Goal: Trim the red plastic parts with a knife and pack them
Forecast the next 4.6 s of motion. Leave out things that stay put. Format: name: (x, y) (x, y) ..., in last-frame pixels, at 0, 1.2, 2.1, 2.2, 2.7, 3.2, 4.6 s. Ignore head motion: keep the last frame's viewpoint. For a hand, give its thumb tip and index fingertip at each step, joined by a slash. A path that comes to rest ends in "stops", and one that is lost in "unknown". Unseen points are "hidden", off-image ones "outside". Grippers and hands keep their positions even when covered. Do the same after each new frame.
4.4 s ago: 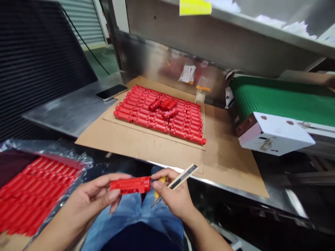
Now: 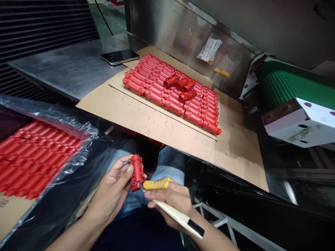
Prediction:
cream utility knife: (175, 215) (191, 196) (171, 220) (172, 217) (173, 221) (171, 221) (178, 217)
red plastic tube part: (137, 173) (134, 176) (137, 182) (137, 182) (137, 182) (137, 182) (126, 176)
left hand: (136, 164)/(136, 158) (137, 163)/(140, 159) (143, 168)/(150, 164) (143, 168)/(150, 164) unknown
right hand: (147, 208)/(145, 196) (171, 178)/(166, 175) (141, 212)/(137, 208) (143, 210)/(139, 207) (141, 215)/(137, 209) (139, 212)/(139, 207) (154, 199)/(149, 190)

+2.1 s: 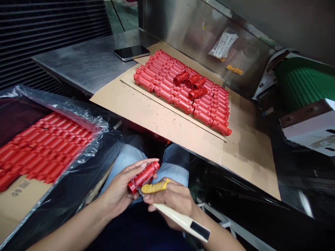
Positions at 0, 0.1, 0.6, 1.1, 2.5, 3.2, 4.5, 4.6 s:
cream utility knife: (177, 218) (178, 215) (180, 219) (178, 219) (185, 216) (183, 211) (191, 220) (184, 207)
red plastic tube part: (143, 177) (143, 177) (144, 177) (144, 177) (134, 170) (141, 168) (139, 169) (141, 172)
right hand: (148, 206)/(144, 203) (150, 204)/(146, 202) (148, 210)/(144, 203) (146, 207)/(146, 202) (161, 195)/(157, 186) (155, 230)/(149, 216) (158, 207)/(162, 186) (164, 187)/(155, 181)

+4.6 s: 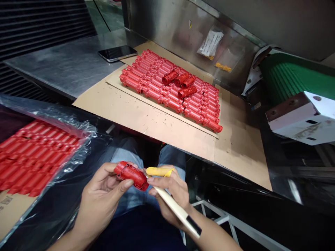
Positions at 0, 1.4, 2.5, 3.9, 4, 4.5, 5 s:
cream utility knife: (175, 208) (174, 212) (176, 209) (170, 213) (169, 214) (166, 223) (204, 190)
left hand: (133, 176)/(125, 171) (133, 183)/(126, 178) (134, 182)/(126, 178) (133, 184)/(125, 180) (133, 184)/(126, 180) (134, 184)/(125, 178) (129, 178)/(123, 163)
right hand: (153, 189)/(145, 184) (146, 198)/(144, 188) (151, 195)/(148, 186) (143, 199)/(138, 187) (143, 199)/(139, 186) (140, 196)/(136, 188) (186, 201)/(181, 203)

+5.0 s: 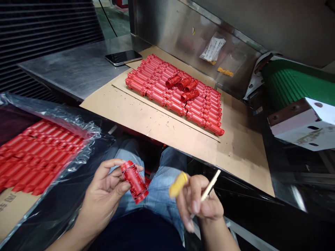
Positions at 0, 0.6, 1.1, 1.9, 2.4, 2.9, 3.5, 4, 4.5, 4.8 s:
cream utility knife: (206, 192) (181, 198) (177, 213) (172, 226) (184, 215) (179, 221) (184, 210) (181, 214) stops
red plastic tube part: (135, 182) (128, 175) (125, 179) (128, 176) (128, 181) (125, 187) (128, 183) stops
left hand: (132, 178)/(127, 164) (136, 178)/(131, 166) (133, 178)/(130, 170) (130, 178)/(131, 176) (134, 188)/(128, 172) (138, 188)/(127, 178) (136, 184)/(132, 173) unknown
right hand: (188, 203)/(183, 205) (155, 185)/(153, 181) (150, 197)/(145, 187) (151, 196)/(145, 191) (154, 209)/(150, 201) (154, 199)/(151, 189) (156, 199)/(153, 193) (153, 202)/(149, 192) (154, 203)/(149, 194) (154, 202)/(150, 195)

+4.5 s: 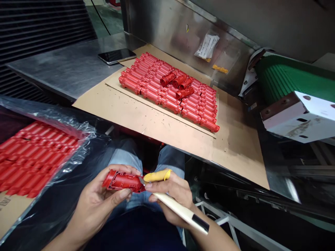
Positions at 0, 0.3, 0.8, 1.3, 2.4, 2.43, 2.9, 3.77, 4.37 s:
cream utility knife: (177, 208) (176, 210) (177, 210) (176, 226) (171, 224) (171, 224) (179, 221) (180, 213) (178, 223)
red plastic tube part: (124, 181) (123, 182) (122, 181) (127, 178) (123, 189) (123, 189) (120, 186) (127, 180) (129, 173)
left hand: (132, 183)/(129, 173) (129, 183)/(128, 172) (126, 183)/(127, 173) (128, 175)/(128, 175) (130, 187)/(127, 177) (130, 187)/(127, 177) (126, 187)/(122, 174) (129, 183)/(123, 160) (126, 169)/(128, 151)
right hand: (149, 199)/(144, 190) (149, 198)/(145, 191) (150, 198)/(146, 191) (150, 198)/(142, 196) (143, 200)/(135, 192) (143, 200)/(136, 192) (155, 197)/(146, 188) (151, 199)/(148, 193) (144, 210)/(140, 199)

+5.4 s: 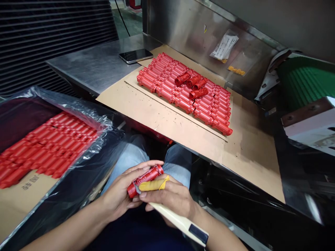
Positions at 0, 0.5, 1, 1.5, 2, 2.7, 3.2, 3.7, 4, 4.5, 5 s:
cream utility knife: (175, 220) (165, 230) (194, 206) (181, 204) (182, 183) (193, 179) (203, 176) (196, 194) (186, 219) (190, 181) (181, 178)
red plastic tube part: (145, 181) (144, 177) (143, 174) (147, 175) (109, 66) (108, 72) stops
red plastic tube part: (182, 79) (182, 79) (182, 79) (182, 79) (182, 79) (171, 119) (159, 159) (160, 170) (154, 169) (149, 163) (148, 164)
left hand: (152, 165)/(161, 163) (149, 162)/(155, 158) (146, 161)/(151, 155) (142, 173)/(139, 164) (116, 64)/(107, 61) unknown
right hand: (143, 205)/(137, 196) (143, 202)/(139, 199) (160, 208)/(156, 199) (163, 185)/(158, 174) (172, 175)/(170, 169) unknown

